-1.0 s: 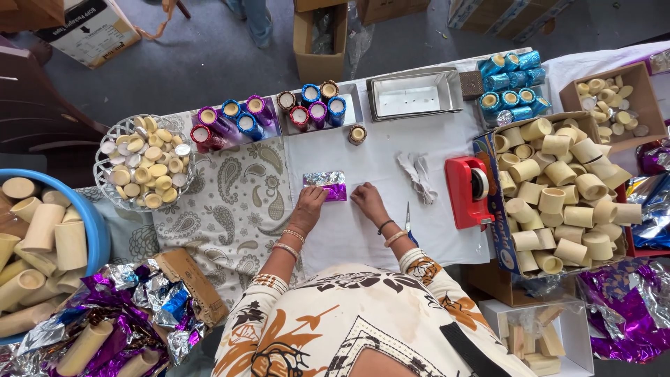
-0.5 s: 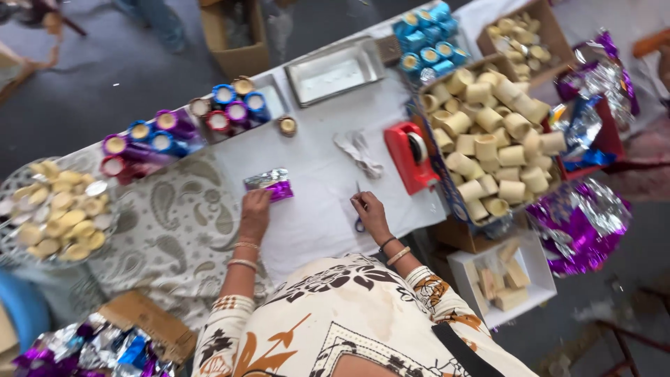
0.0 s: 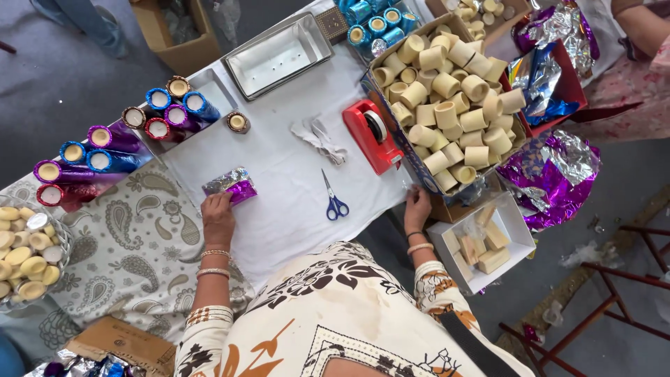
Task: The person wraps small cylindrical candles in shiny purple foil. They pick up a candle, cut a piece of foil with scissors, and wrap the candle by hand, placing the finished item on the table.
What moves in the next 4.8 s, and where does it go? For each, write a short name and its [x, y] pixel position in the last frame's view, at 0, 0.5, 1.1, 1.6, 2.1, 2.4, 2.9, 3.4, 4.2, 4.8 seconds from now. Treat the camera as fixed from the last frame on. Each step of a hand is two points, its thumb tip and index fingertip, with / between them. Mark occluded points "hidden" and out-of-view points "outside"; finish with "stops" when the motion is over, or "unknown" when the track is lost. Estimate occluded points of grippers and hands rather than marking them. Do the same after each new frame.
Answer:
small piece of clear tape: [406, 182] [407, 176] [405, 168] [406, 176] [414, 177] [418, 167] [339, 170] hidden hidden hidden
left hand: [229, 204]/[231, 191] [236, 201]/[238, 190] [238, 201]/[240, 192] [240, 197]/[242, 189] [241, 196]/[242, 190] [240, 197]/[243, 189] [238, 202]/[241, 196] [241, 204]/[243, 198] [248, 204]/[245, 192] [248, 205]/[244, 191]
right hand: [410, 190]/[414, 185] [409, 183]/[410, 182] [408, 175]/[407, 174] [404, 181]/[407, 182] [415, 179]/[417, 179] [422, 166]/[423, 168] [339, 167]/[343, 166] [242, 179]/[232, 176] [239, 196]/[230, 185] [242, 195]/[231, 185]

